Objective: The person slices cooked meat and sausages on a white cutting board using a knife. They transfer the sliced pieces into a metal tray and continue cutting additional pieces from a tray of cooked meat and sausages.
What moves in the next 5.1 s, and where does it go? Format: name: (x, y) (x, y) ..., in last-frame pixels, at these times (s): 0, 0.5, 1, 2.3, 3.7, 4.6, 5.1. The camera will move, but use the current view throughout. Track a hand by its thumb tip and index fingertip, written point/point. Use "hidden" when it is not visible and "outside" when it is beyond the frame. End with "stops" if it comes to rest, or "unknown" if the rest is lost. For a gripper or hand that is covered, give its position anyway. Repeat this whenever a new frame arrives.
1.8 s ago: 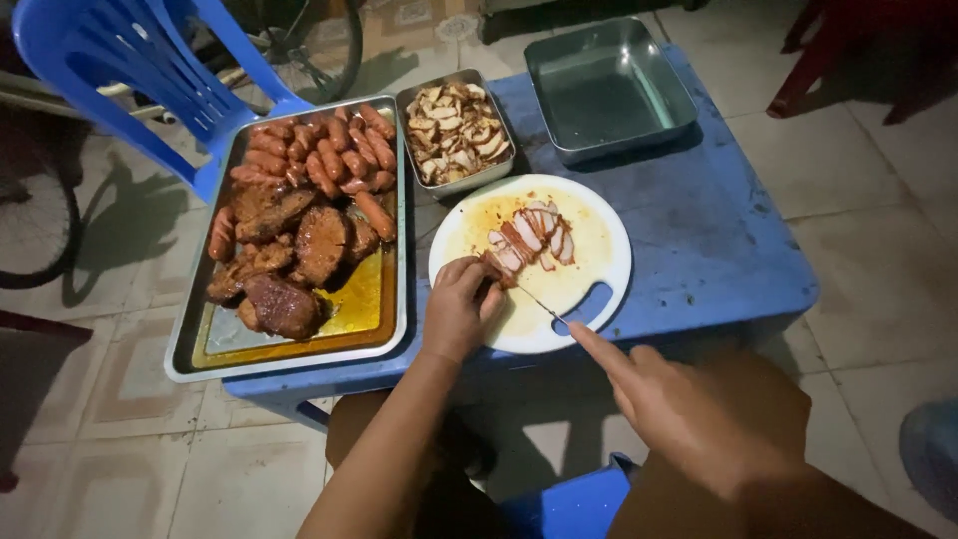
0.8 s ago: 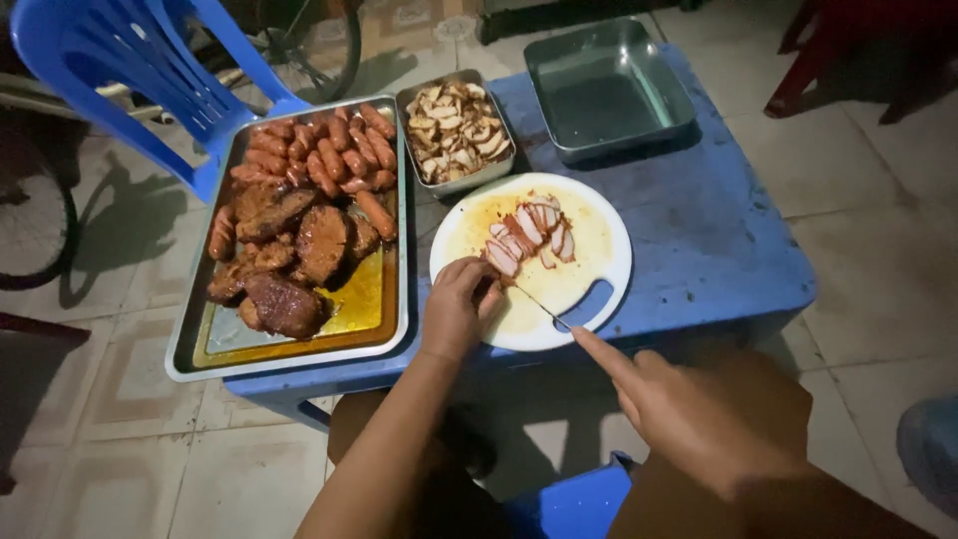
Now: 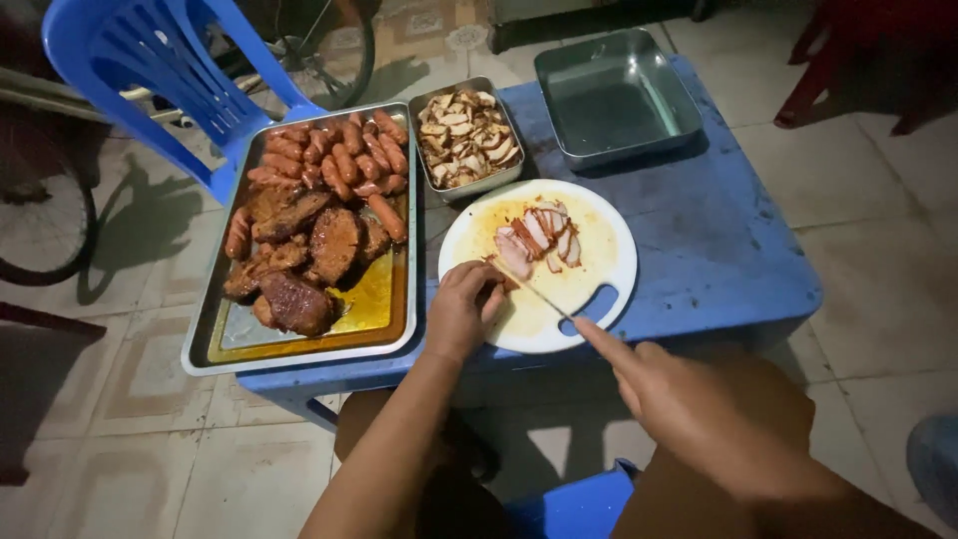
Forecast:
kitchen knife with wooden handle: (557, 310) (520, 293) (552, 320) (515, 294) (549, 325) (543, 321) (531, 314)
right hand: (623, 387)/(583, 321) (584, 350)/(541, 301) (614, 397)/(578, 331) (575, 354)/(533, 306) (609, 397)/(572, 328) (605, 387)/(565, 322) (579, 372)/(546, 314)

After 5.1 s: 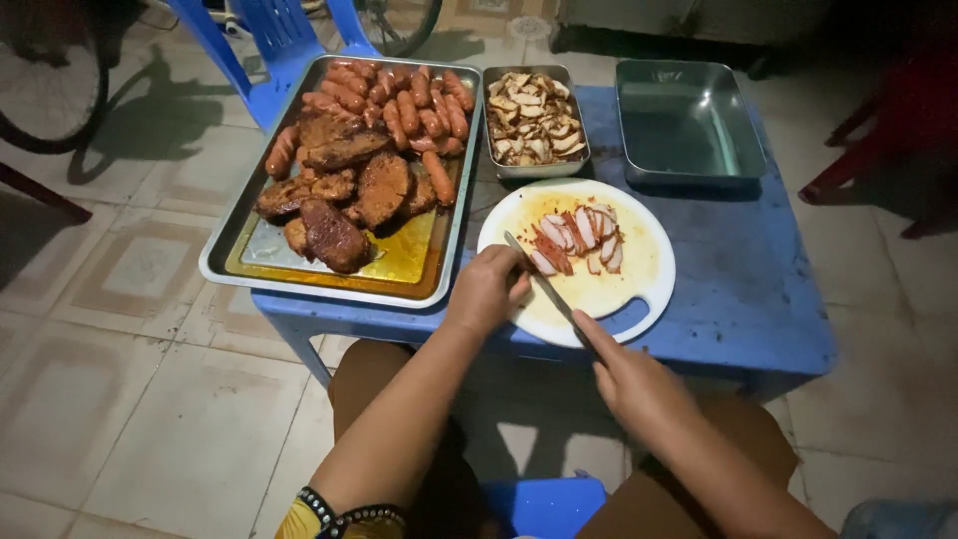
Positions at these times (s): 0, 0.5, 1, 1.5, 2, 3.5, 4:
kitchen knife with wooden handle: (563, 305) (570, 316) (579, 301) (628, 200) (638, 187) stops
red-edged cooked pork, sliced: (536, 260) (535, 261) (543, 247) (567, 236) (593, 233) (547, 107) (537, 126)
left hand: (525, 280)/(524, 266) (522, 282)/(523, 267) (532, 273)/(525, 255) (561, 246)/(557, 220) (590, 240)/(585, 225) (550, 127)/(558, 107) (595, 258)/(596, 247)
right hand: (596, 372)/(576, 309) (612, 394)/(591, 323) (632, 371)/(615, 309) (661, 255)/(679, 204) (664, 252)/(680, 215) (666, 256)/(679, 225) (669, 252)/(681, 225)

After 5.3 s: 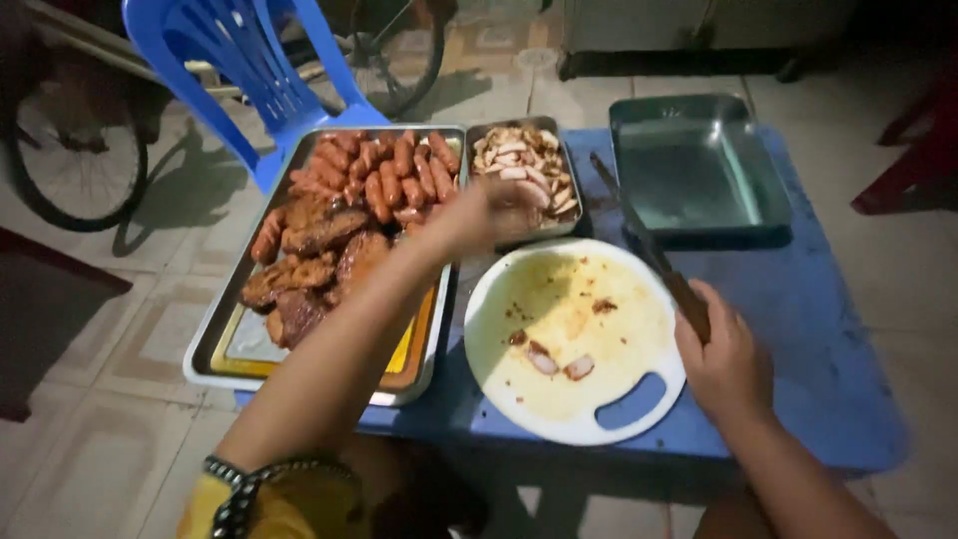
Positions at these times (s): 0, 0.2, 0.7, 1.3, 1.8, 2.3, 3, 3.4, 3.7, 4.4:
kitchen knife with wooden handle: (650, 247) (653, 249) (650, 246) (648, 250) (649, 243) (651, 245) (659, 253) (662, 255) (661, 257) (662, 263)
left hand: (529, 226)/(536, 210) (565, 393)/(553, 335) (596, 388)/(601, 377) (596, 402)/(596, 388) (580, 367)/(591, 354) (597, 322)/(603, 313) (525, 194)/(535, 179) (446, 192)/(466, 186) (444, 162)/(452, 151) (496, 152)/(505, 133)

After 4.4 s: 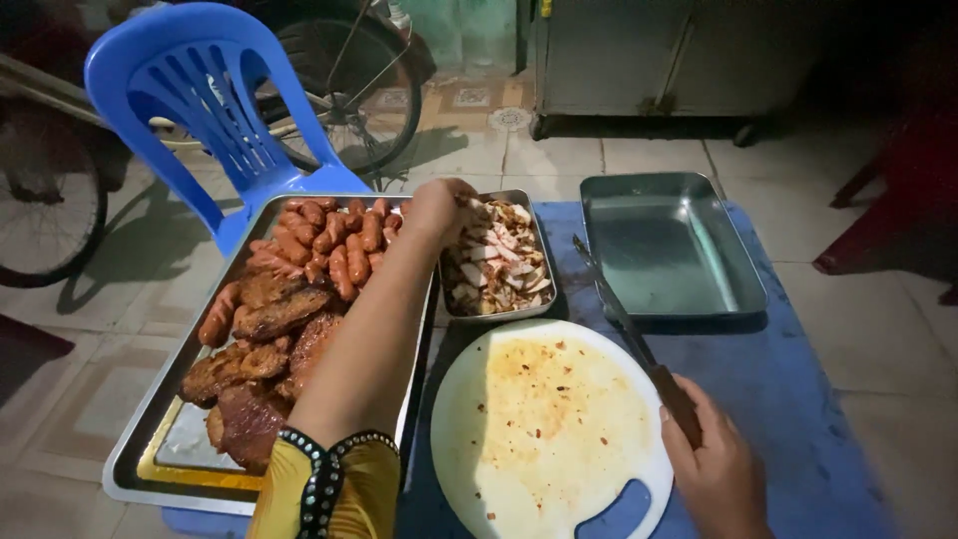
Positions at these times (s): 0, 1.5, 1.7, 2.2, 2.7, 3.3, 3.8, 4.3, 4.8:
red-edged cooked pork, sliced: (494, 262) (499, 268) (506, 274) stops
left hand: (466, 220)/(475, 201) (487, 250)/(503, 234) (485, 234)/(492, 202) (501, 246)/(489, 210) (469, 214)/(469, 193) (505, 226)/(504, 211) (489, 246)/(492, 223) (488, 270)/(497, 235) (501, 270)/(502, 267)

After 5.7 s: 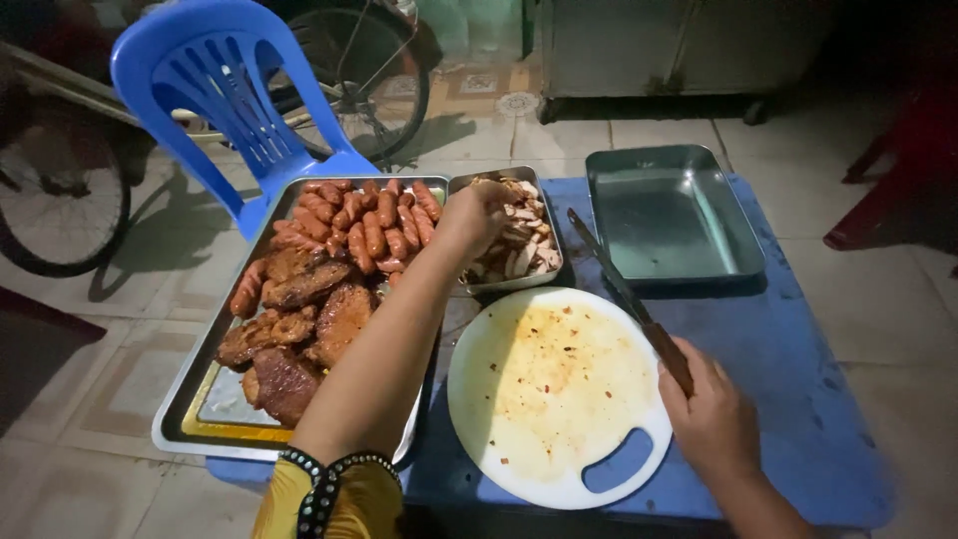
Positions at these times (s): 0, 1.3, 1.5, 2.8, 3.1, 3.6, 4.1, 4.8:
kitchen knife with wooden handle: (632, 302) (655, 311) (654, 305) (645, 308) (660, 360) (601, 432) (572, 394) (598, 446)
red-edged cooked pork, sliced: (521, 240) (496, 239) stops
dark reddish glazed meat chunk: (283, 385) (294, 396) (311, 410) stops
small golden-brown meat piece: (251, 386) hidden hidden (314, 343) (518, 378) (539, 379) stops
left hand: (497, 215)/(511, 201) (315, 382)/(288, 349) (328, 395)/(294, 349) (339, 328)/(317, 324) (510, 383)/(503, 375) (550, 389)/(545, 363) stops
right hand: (664, 372)/(671, 340) (676, 361)/(683, 333) (674, 362)/(679, 338) (672, 366)/(675, 334) (674, 432)/(686, 387) (653, 516)/(632, 454) (614, 464)/(591, 419) (652, 515)/(626, 459)

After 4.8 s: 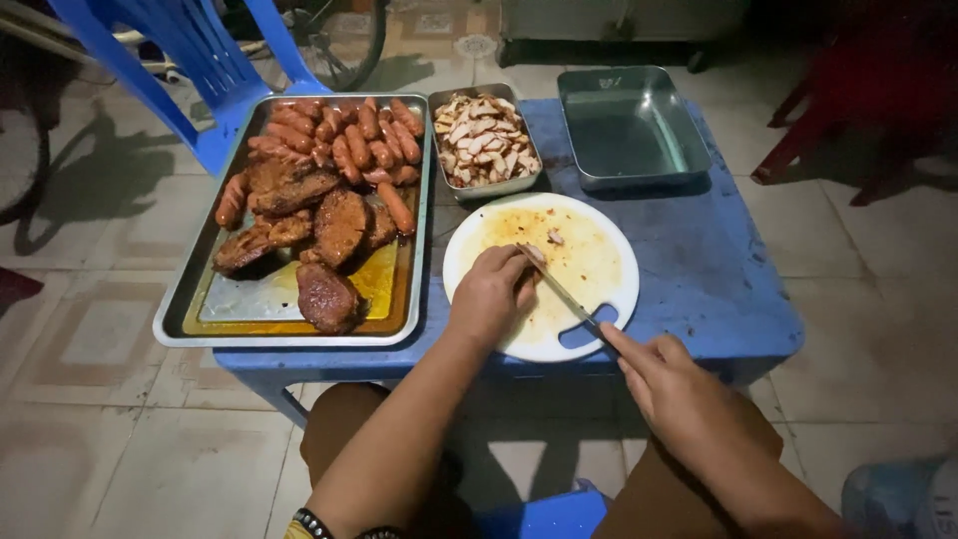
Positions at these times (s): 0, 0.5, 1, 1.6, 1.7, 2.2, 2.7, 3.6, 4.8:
kitchen knife with wooden handle: (579, 313) (588, 306) (560, 284) (578, 313) (569, 299) (582, 292) (549, 281) (554, 283) (577, 307)
right hand: (624, 360)/(603, 321) (628, 362)/(613, 315) (593, 337)/(577, 296) (621, 372)/(601, 322) (607, 353)/(587, 309) (628, 349)/(612, 310) (587, 323)/(568, 288) (592, 329)/(572, 290) (616, 346)/(599, 308)

